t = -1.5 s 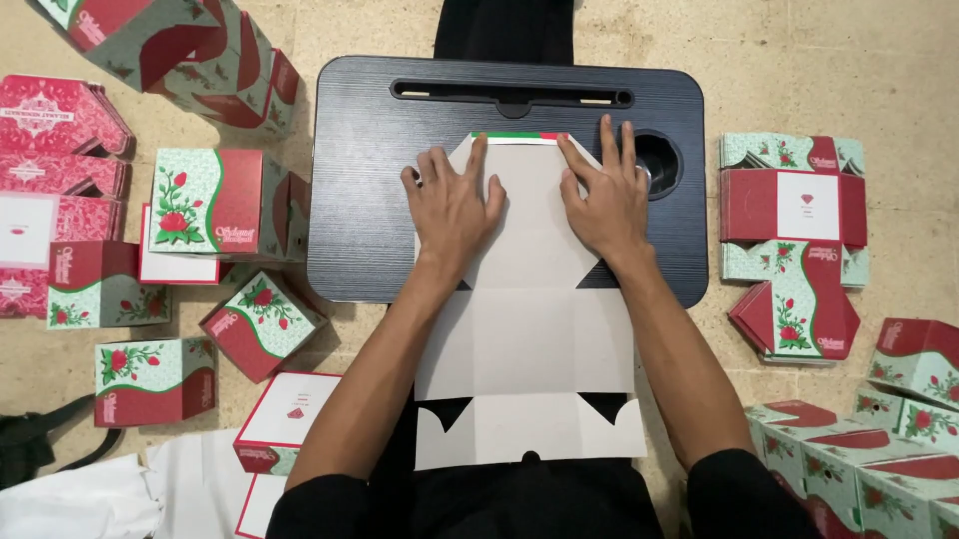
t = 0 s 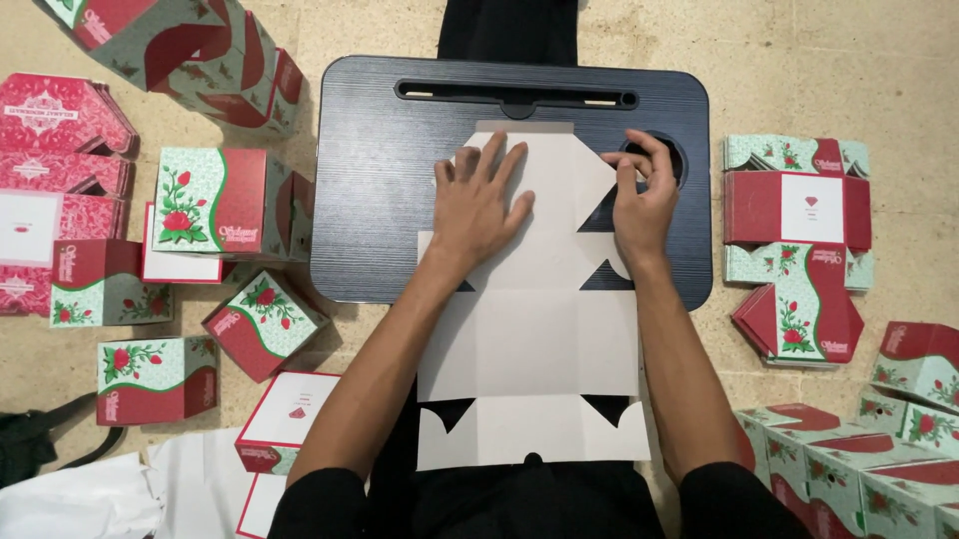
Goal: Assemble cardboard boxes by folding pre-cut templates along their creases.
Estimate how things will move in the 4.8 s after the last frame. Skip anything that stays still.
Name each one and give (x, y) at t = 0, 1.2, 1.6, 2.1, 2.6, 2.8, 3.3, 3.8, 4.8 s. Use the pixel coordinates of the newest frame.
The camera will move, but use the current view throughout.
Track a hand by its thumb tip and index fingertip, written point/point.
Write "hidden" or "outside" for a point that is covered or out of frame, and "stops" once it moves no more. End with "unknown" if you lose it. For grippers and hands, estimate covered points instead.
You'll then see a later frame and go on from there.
left hand: (528, 193)/(522, 149) (539, 169)/(515, 143) (544, 181)/(522, 148) (551, 187)/(550, 166) (548, 185)/(550, 153) (548, 187)/(550, 151) (546, 184)/(550, 150) (540, 188)/(547, 161) (549, 185)/(553, 151)
right hand: (623, 162)/(627, 133) (575, 184)/(569, 149) (562, 207)/(558, 165) (560, 215)/(603, 125) (560, 154)/(605, 89) (565, 143)/(609, 81) (561, 146)/(606, 89) (559, 231)/(597, 138) (564, 141)/(616, 73)

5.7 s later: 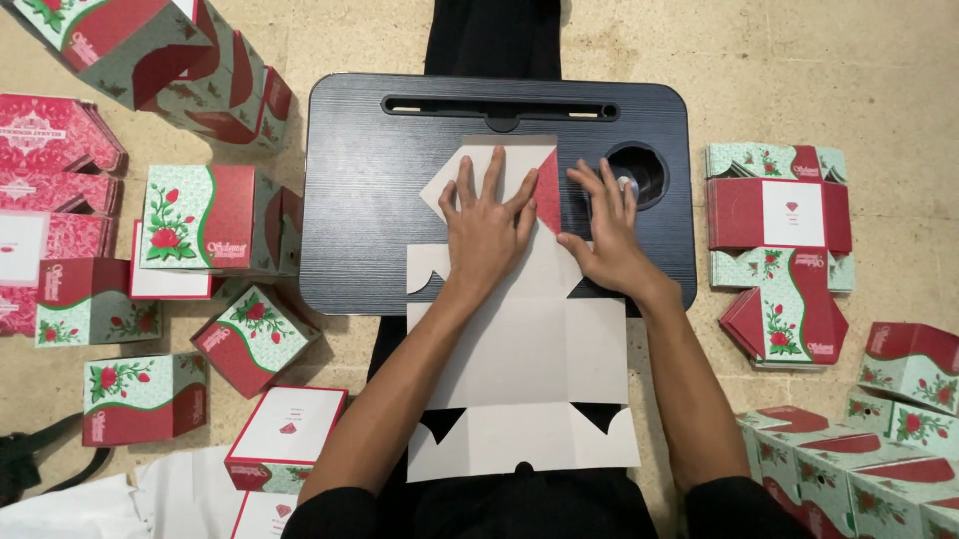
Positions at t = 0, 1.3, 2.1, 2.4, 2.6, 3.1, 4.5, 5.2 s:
left hand: (532, 202)/(537, 177) (449, 187)/(475, 175) (463, 215)/(469, 182) (485, 220)/(497, 199) (480, 219)/(496, 205) (475, 210)/(484, 193) (481, 214)/(478, 169) (486, 252)/(479, 167)
right hand: (555, 238)/(567, 174) (510, 249)/(484, 208) (512, 246)/(514, 177) (508, 242)/(510, 185) (507, 239)/(513, 187) (511, 235)/(510, 198) stops

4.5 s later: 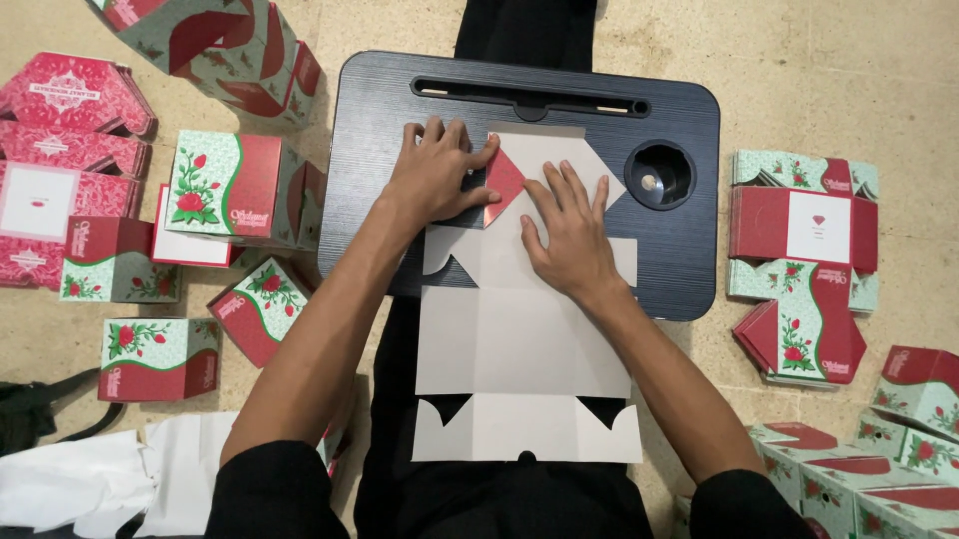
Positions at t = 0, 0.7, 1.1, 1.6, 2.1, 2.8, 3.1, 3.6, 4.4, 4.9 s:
cardboard box template, white inside with red and green floral outside: (527, 296) (531, 297) (531, 297) (531, 297) (531, 297) (531, 296) (531, 297) (532, 297) (533, 286) (523, 270)
left hand: (495, 198)/(495, 153) (497, 236)/(497, 150) (503, 231)/(501, 155) (494, 137)/(489, 126) (494, 175)/(497, 147) (500, 232)/(498, 144) (496, 237)/(501, 146) (507, 235)/(496, 150) (483, 186)/(473, 152) (477, 171)/(478, 150)
right hand: (523, 218)/(525, 183) (530, 217)/(522, 188) (532, 218)/(524, 187) (535, 221)/(525, 186) (531, 216)/(523, 187) (535, 215)/(523, 186) (534, 216)/(523, 186) (533, 218)/(524, 187) (557, 187)/(583, 150) (606, 146)/(614, 127)

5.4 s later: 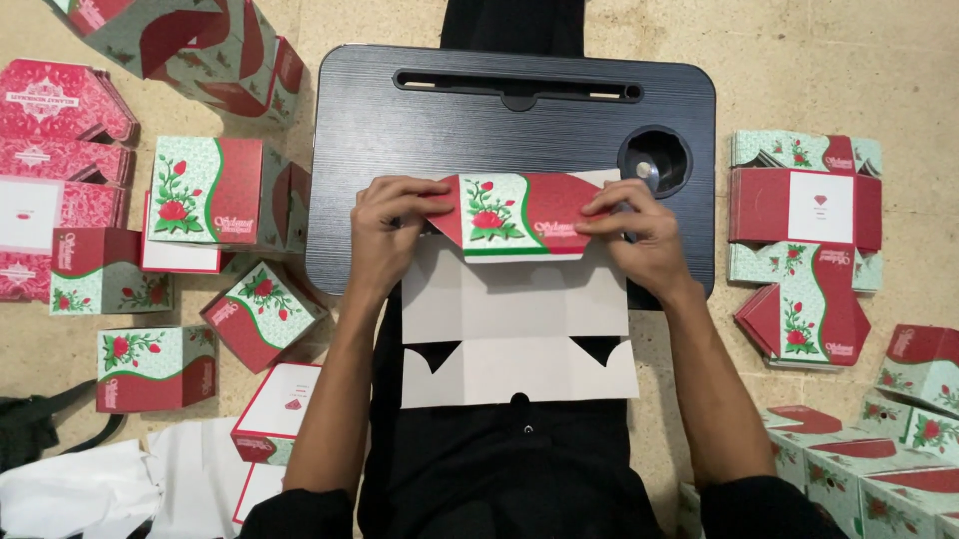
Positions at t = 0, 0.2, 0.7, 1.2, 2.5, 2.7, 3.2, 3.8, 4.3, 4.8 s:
cardboard box template, white inside with red and green floral outside: (517, 252) (517, 246) (515, 238) stops
left hand: (426, 203)/(449, 210) (422, 210)/(450, 216) (473, 235)/(475, 213) (500, 250)/(501, 216) (538, 279)/(558, 223) stops
right hand: (588, 222)/(581, 228) (588, 232)/(569, 240) (585, 235)/(564, 241) (585, 243)/(560, 243) (563, 152)/(569, 91) (561, 154)/(563, 94) (559, 162)/(558, 91) (550, 160)/(557, 83) (500, 160)/(514, 71) (448, 159)/(460, 73)

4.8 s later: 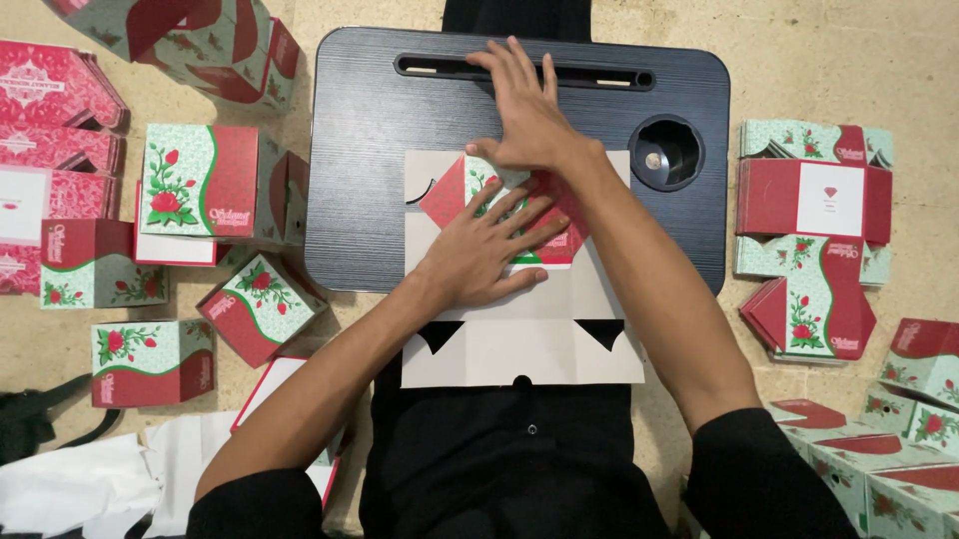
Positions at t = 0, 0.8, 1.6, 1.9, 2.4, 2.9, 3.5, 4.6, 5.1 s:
left hand: (546, 276)/(567, 222) (548, 272)/(568, 219) (552, 273)/(571, 218) (553, 274)/(573, 218) (550, 274)/(566, 221) (551, 277)/(569, 209) (536, 96)/(548, 64) (553, 230)/(570, 195) (548, 227)/(569, 193)
right hand: (457, 150)/(469, 60) (454, 149)/(464, 73) (557, 151)/(558, 83) (563, 151)/(572, 90) (607, 164)/(584, 136) (625, 174)/(601, 149) (629, 168)/(616, 155) (651, 164)/(654, 128) (626, 200)/(606, 151)

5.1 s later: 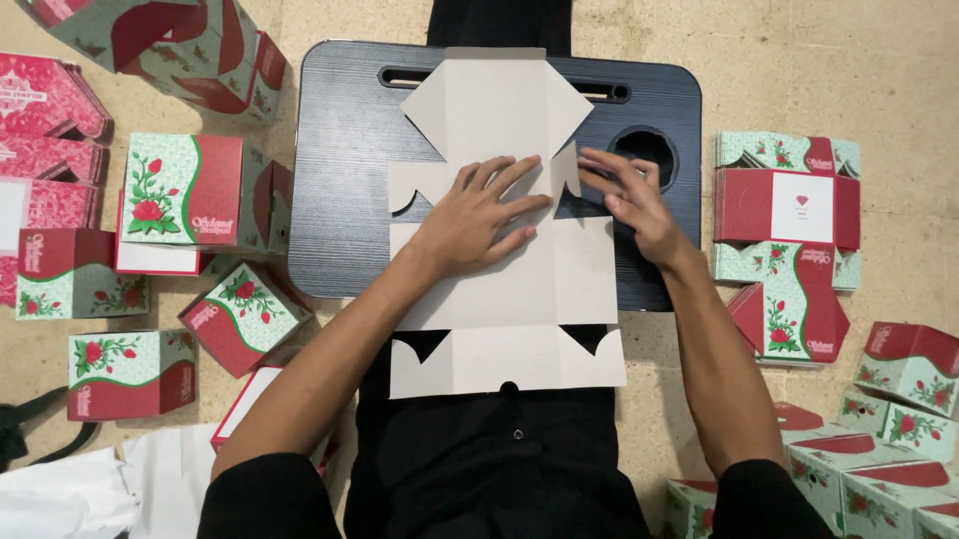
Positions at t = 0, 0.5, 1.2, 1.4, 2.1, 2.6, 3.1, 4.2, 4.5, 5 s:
left hand: (531, 231)/(551, 198) (526, 202)/(530, 167) (519, 193)/(522, 180) (517, 191)/(519, 186) (518, 189)/(520, 187) (519, 195)/(521, 182) (520, 190)/(522, 180) (518, 196)/(524, 182) (517, 195)/(527, 180) (488, 163)/(504, 156)
right hand: (606, 203)/(585, 157) (566, 224)/(550, 179) (548, 153)/(574, 93) (544, 157)/(566, 97) (552, 207)/(557, 123) (540, 191)/(567, 110) (548, 176)/(571, 94) (548, 222)/(576, 122) (551, 217)/(581, 129) (493, 269)/(476, 245)

